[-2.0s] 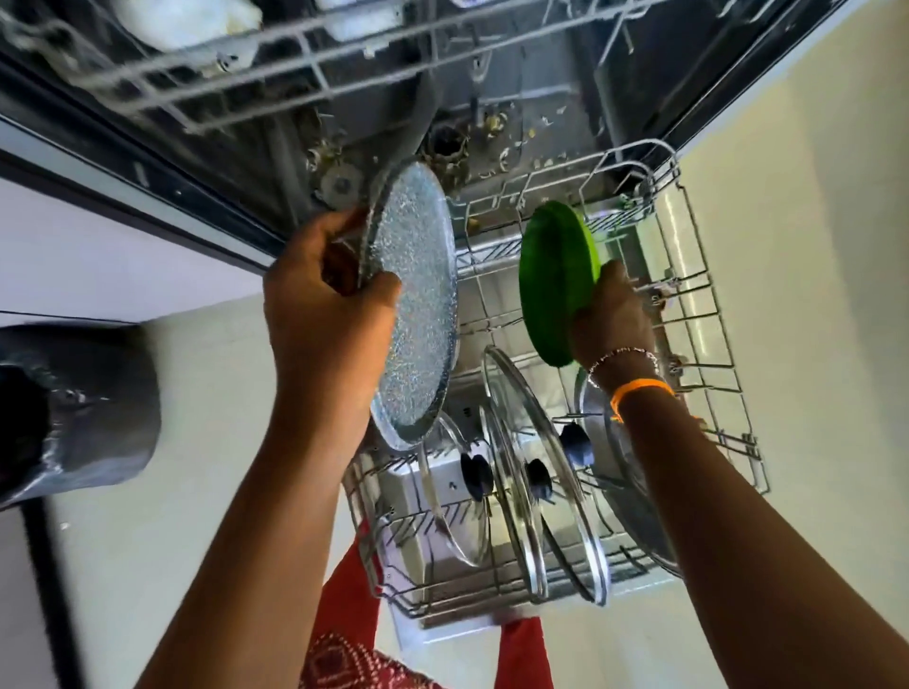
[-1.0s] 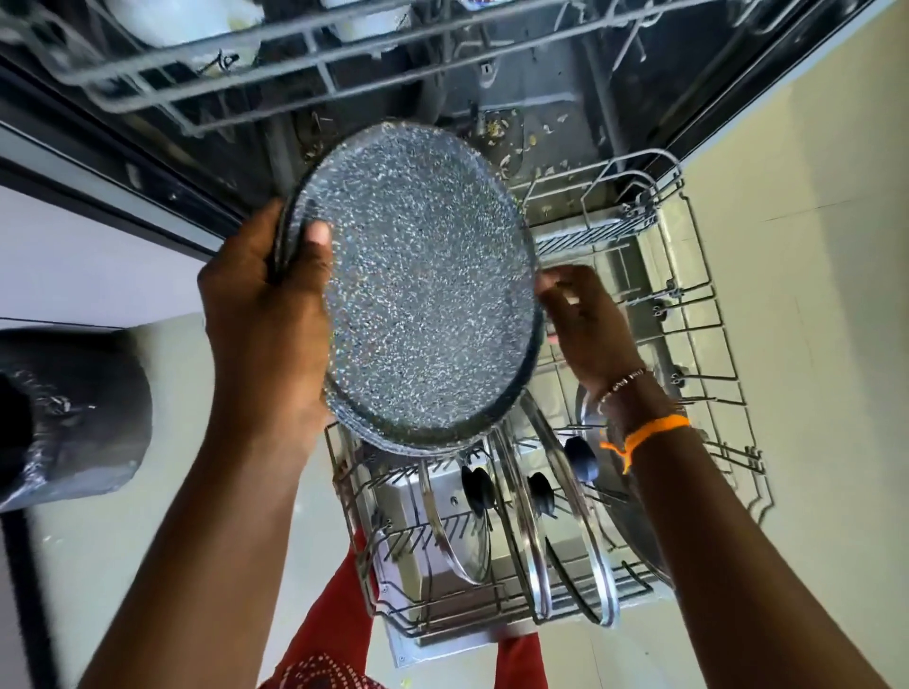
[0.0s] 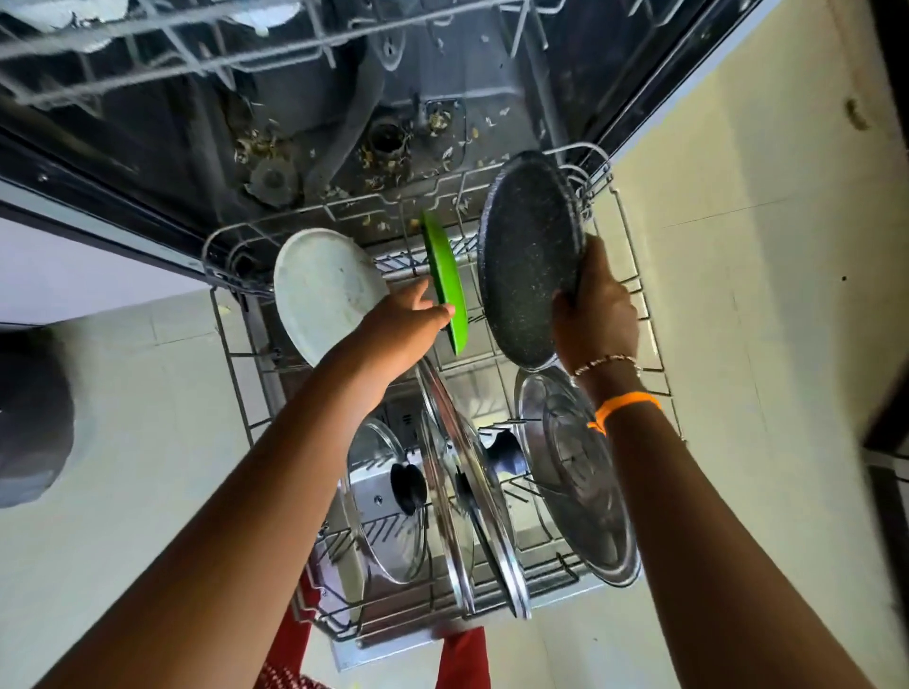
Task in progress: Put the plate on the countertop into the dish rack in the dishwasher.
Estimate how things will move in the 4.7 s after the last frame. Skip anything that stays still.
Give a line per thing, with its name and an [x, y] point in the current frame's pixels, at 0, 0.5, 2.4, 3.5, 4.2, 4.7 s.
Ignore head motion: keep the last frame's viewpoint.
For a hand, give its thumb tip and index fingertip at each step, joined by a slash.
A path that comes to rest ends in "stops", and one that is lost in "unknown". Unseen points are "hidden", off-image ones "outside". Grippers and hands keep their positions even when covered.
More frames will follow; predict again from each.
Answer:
grey speckled plate: [530, 260] [509, 266] hidden hidden hidden hidden
left hand: [450, 301]/[427, 272] [457, 311]/[448, 285] unknown
right hand: [573, 290]/[579, 239] [565, 288]/[557, 225] unknown

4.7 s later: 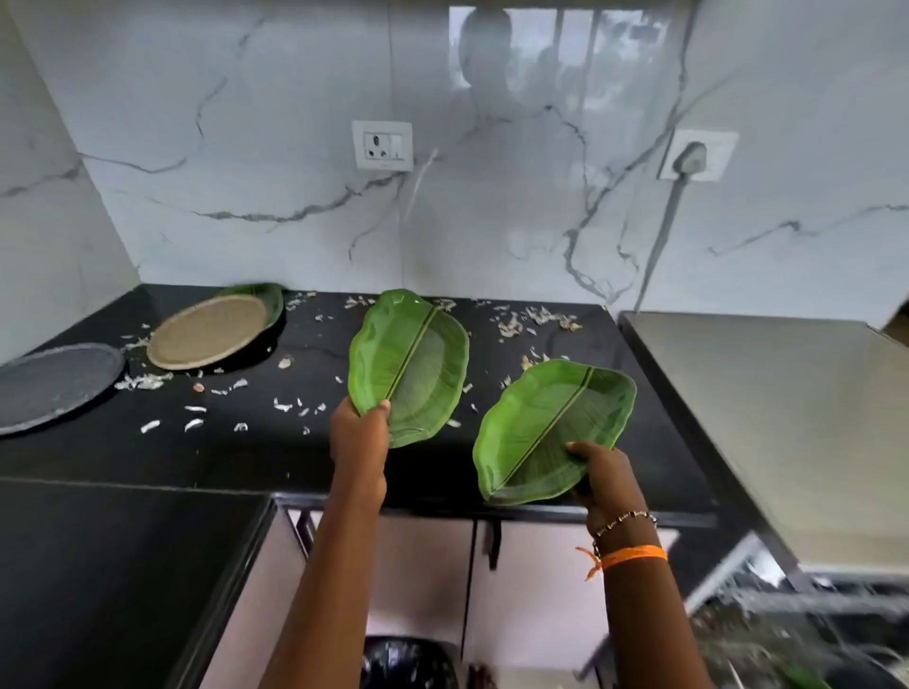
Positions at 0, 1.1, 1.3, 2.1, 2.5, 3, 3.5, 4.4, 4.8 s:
green leaf-shaped plate: [408, 367] outside outside outside outside outside outside outside outside
green leaf-shaped plate: [552, 429] outside outside outside outside outside outside stops
left hand: [386, 405]/[381, 391] outside outside outside outside outside outside outside outside
right hand: [563, 449]/[562, 436] outside outside outside outside outside outside outside outside

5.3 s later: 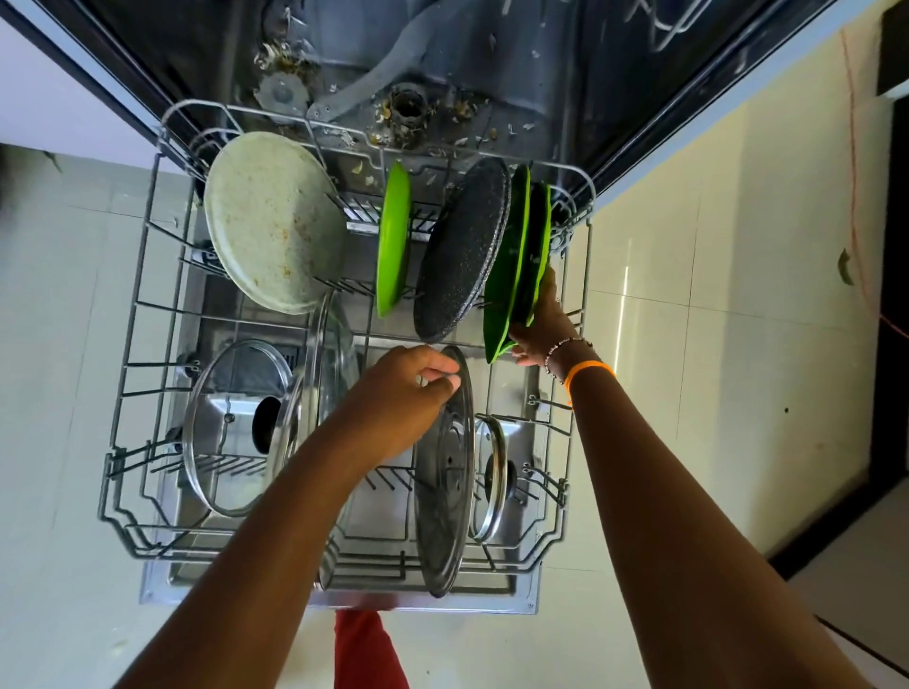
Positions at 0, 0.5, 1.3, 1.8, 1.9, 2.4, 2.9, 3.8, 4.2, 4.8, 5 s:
green leaf-shaped plate: [535, 253] [518, 298] stops
left hand: [455, 371]/[464, 361] [437, 350]/[452, 336] unknown
right hand: [510, 332]/[544, 264] [535, 352]/[531, 327] unknown

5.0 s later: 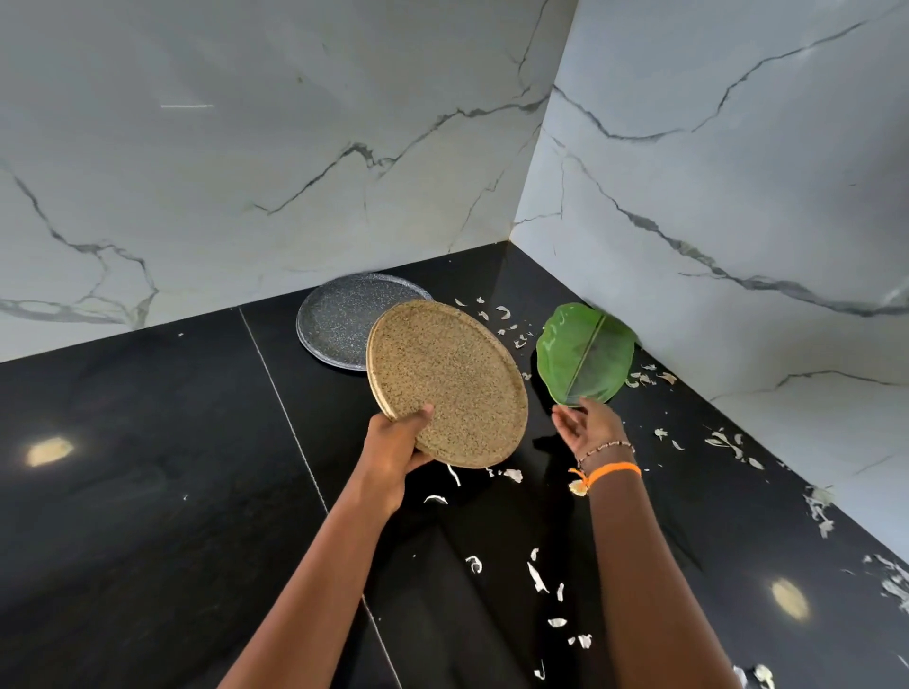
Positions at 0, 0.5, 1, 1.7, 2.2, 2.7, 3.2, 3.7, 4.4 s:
green leaf-shaped plate: [584, 354] [584, 353] [605, 391] outside hidden hidden hidden outside outside
tan speckled plate: [447, 384] [428, 377] [459, 359] [567, 646] hidden hidden outside outside outside
left hand: [429, 405]/[430, 397] [413, 398]/[409, 391] [410, 388]/[414, 378] outside unknown
right hand: [573, 400]/[563, 403] [574, 393]/[580, 395] [624, 491]/[626, 477] outside unknown

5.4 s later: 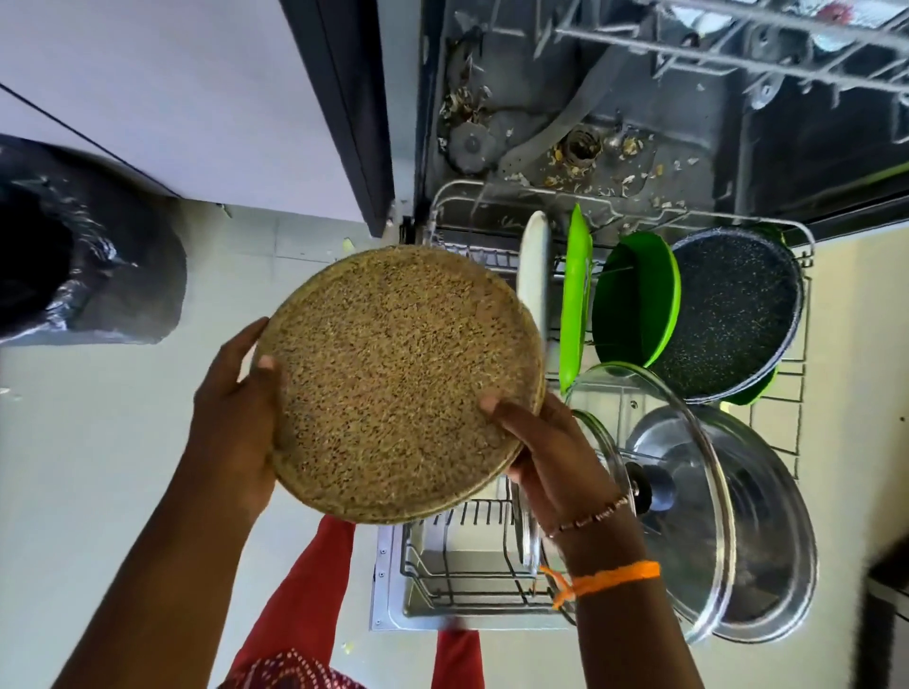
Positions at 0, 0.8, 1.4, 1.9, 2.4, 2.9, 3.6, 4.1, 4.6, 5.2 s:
tan speckled plate: [401, 384] [510, 261] [493, 282] stops
left hand: [272, 346]/[278, 307] [352, 348]/[375, 335] [364, 342]/[385, 329] [294, 247]/[329, 231] unknown
right hand: [471, 407]/[474, 395] [493, 307]/[514, 280] [451, 293]/[498, 249] [354, 249]/[352, 221] unknown

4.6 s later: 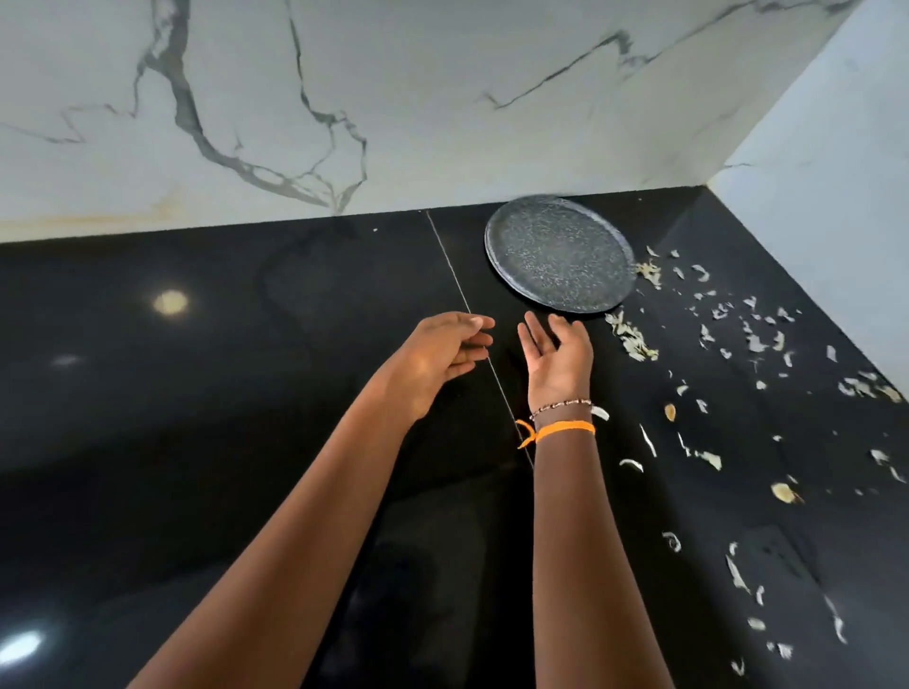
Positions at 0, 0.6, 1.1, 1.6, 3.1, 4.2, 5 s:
grey speckled plate: [560, 254] [548, 289] [536, 541] hidden hidden outside outside
left hand: [476, 321]/[497, 324] [472, 306]/[479, 301] [451, 534]/[452, 522] unknown
right hand: [546, 318]/[560, 309] [566, 354]/[565, 356] [540, 681]/[558, 650] unknown

